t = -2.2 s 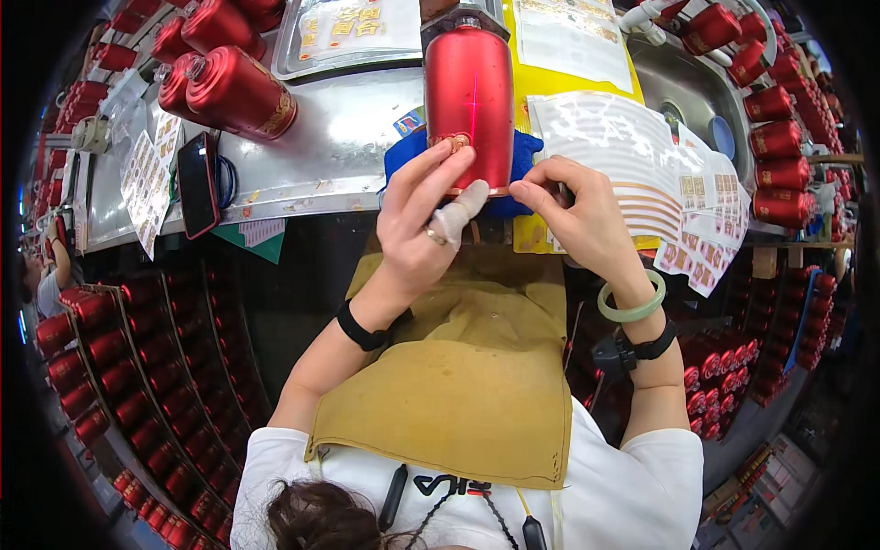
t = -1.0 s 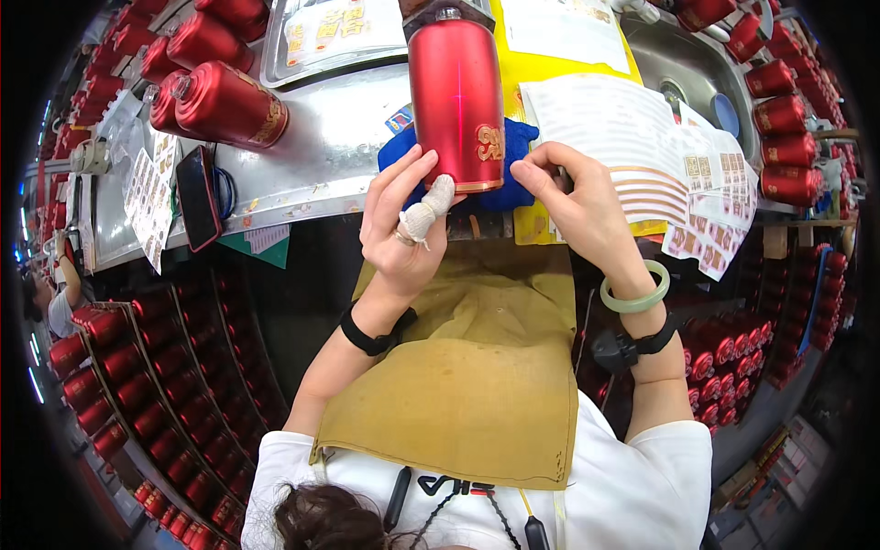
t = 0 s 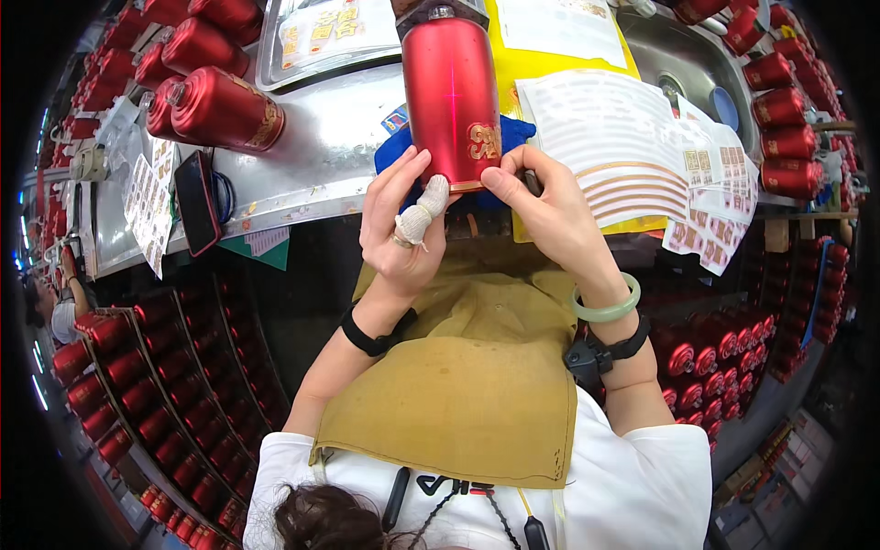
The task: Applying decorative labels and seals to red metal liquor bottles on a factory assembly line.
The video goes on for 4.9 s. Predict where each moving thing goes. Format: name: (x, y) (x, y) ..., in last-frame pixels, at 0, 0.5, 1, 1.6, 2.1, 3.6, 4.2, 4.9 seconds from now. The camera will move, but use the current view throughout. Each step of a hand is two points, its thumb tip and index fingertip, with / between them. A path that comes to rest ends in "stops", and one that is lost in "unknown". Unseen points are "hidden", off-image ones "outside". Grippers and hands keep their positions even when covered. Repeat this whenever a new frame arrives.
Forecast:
small dark green squeegee: (532, 181) (532, 182) (530, 179) (533, 182) (530, 183) (548, 169) (584, 93) hidden
left hand: (442, 185)/(436, 165) (442, 186)/(435, 166) (444, 186)/(432, 162) (444, 186)/(432, 159) (444, 187)/(432, 160) (457, 185)/(403, 121) (451, 189)/(419, 122) (422, 185)/(403, 123)
right hand: (480, 173)/(500, 187) (481, 177)/(499, 188) (481, 173)/(498, 187) (483, 173)/(497, 186) (484, 173)/(499, 186) (546, 167)/(550, 153) (552, 84)/(563, 89) (696, 121)/(695, 117)

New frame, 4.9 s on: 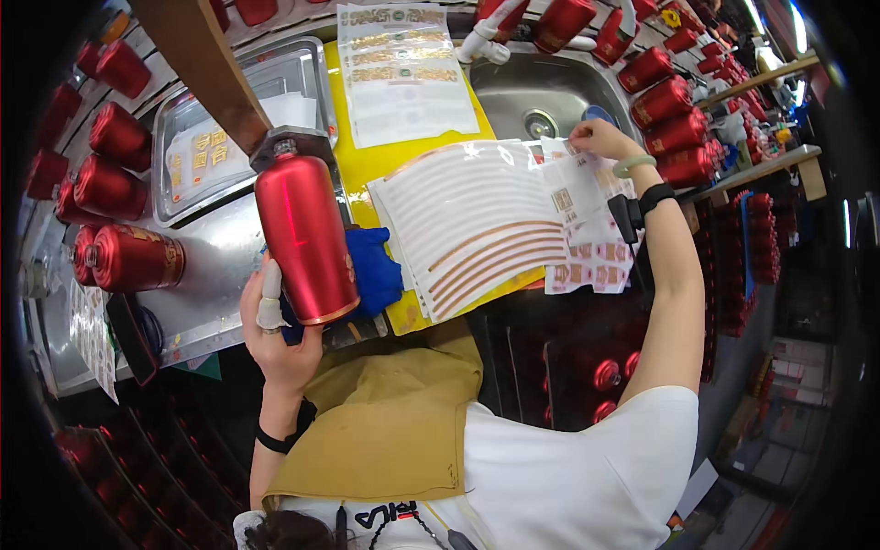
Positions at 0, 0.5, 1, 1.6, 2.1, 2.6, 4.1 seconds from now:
red metal bottle with gold decals: (305, 236) (305, 235) (288, 247) stops
small dark green squeegee: hidden hidden (347, 183) (358, 177) (362, 173) (361, 175) (392, 230)
left hand: (305, 304)/(272, 261) (334, 299)/(278, 237) (320, 269)/(266, 202) (324, 243)/(277, 193) (281, 228)/(284, 191) (313, 241)/(282, 192) (264, 226)/(269, 191)
right hand: (571, 146)/(570, 142) (494, 91)/(501, 88) (308, 205)/(319, 196) (300, 199)/(332, 154) (303, 192)/(332, 153) (304, 198)/(330, 152) (347, 177)/(342, 169)

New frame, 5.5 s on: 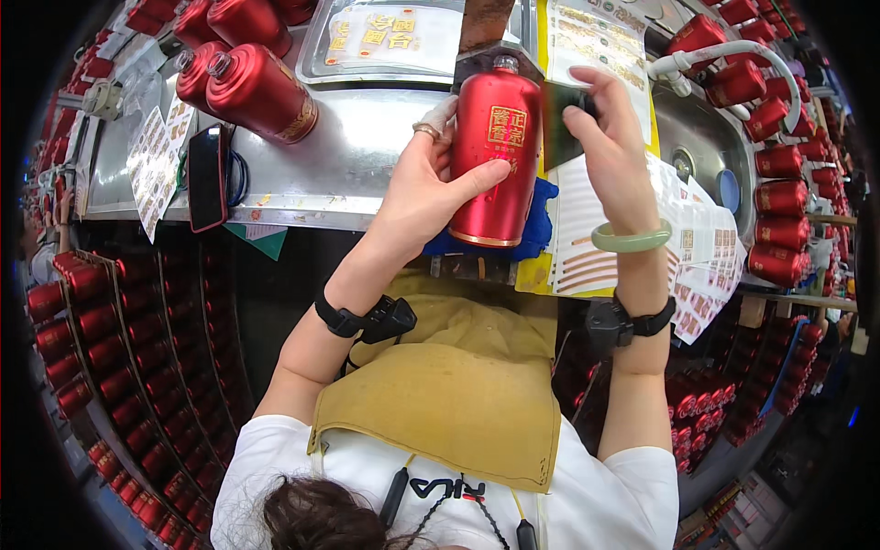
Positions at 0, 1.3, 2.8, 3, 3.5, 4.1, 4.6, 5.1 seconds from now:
red metal bottle with gold decals: (495, 157) (493, 157) (102, 162) (159, 107) (178, 83) stops
small dark green squeegee: (569, 110) hidden (636, 120) (616, 124) (594, 126) (602, 156) (580, 159) (577, 172)
left hand: (507, 167)/(467, 100) (383, 121)/(401, 102) (113, 142)/(102, 146) (180, 89)/(156, 95) (203, 70)/(170, 76) (200, 103)/(159, 110) (237, 165)/(184, 147) (313, 102)/(232, 69)
right hand: (567, 105)/(567, 76) (522, 106)/(495, 87) (645, 119)/(655, 100) (627, 124)/(636, 103) (601, 124)/(610, 103) (611, 154)/(621, 135) (585, 159)/(594, 141) (568, 182)/(566, 148)

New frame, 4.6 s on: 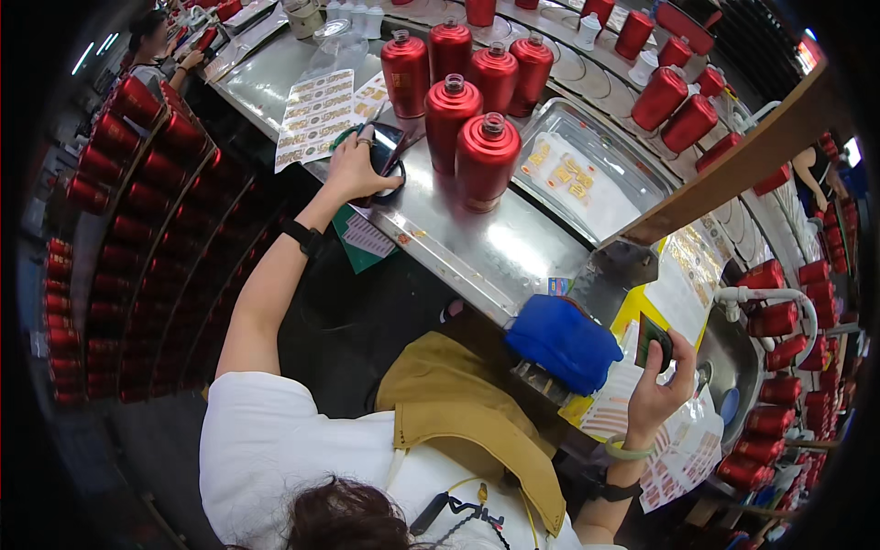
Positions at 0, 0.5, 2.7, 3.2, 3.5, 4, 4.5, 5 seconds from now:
red metal bottle with gold decals: (485, 162) (495, 163) (505, 198) (485, 202) (289, 75) (362, 28) (371, 27) (371, 27)
small dark green squeegee: (653, 342) (651, 350) (618, 342) (618, 347) (633, 337) (627, 328) (603, 318) (603, 345)
white sheet of gold character decals: (369, 100) (369, 100) (369, 100) (369, 100) (369, 100) (369, 100) (370, 95) (368, 30)
left hand: (396, 181)/(362, 127) (514, 198)/(494, 131) (513, 232)/(460, 167) (510, 229)/(460, 176) (340, 72)/(291, 68) (382, 32)/(354, 30) (388, 95)/(373, 80) (366, 57)/(363, 54)
right hand: (656, 344)/(668, 335) (643, 354)/(652, 332) (584, 313)/(595, 306) (594, 324)/(599, 320) (616, 318)/(618, 317) (611, 315)/(614, 314) (588, 307)/(593, 305) (584, 327)/(592, 322)

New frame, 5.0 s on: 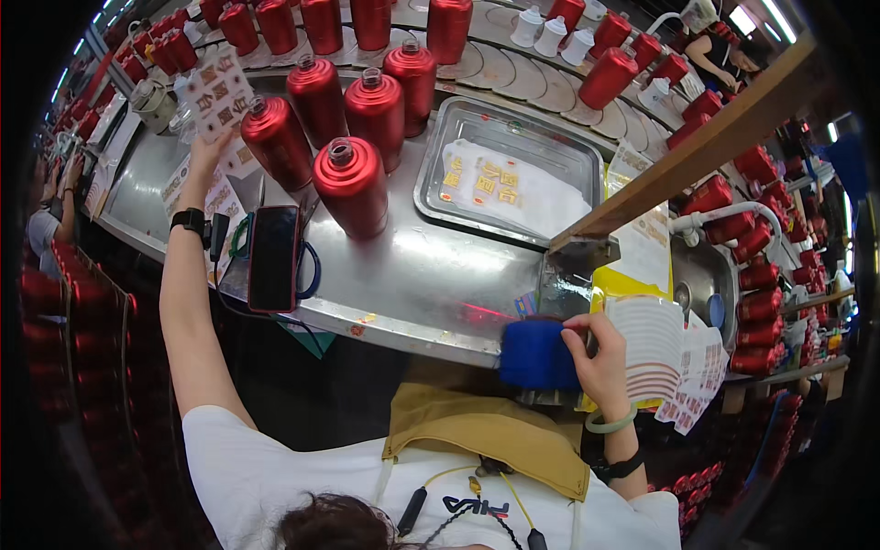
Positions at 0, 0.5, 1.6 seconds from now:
small dark green squeegee: (591, 342) (590, 305) hidden
white sheet of gold character decals: (217, 107) (333, 251) (559, 154)
left hand: (227, 131)/(224, 128) (313, 256)/(304, 220) (519, 179)/(501, 164)
right hand: (567, 333)/(572, 325) (558, 301)/(561, 267) (580, 163)/(580, 161)

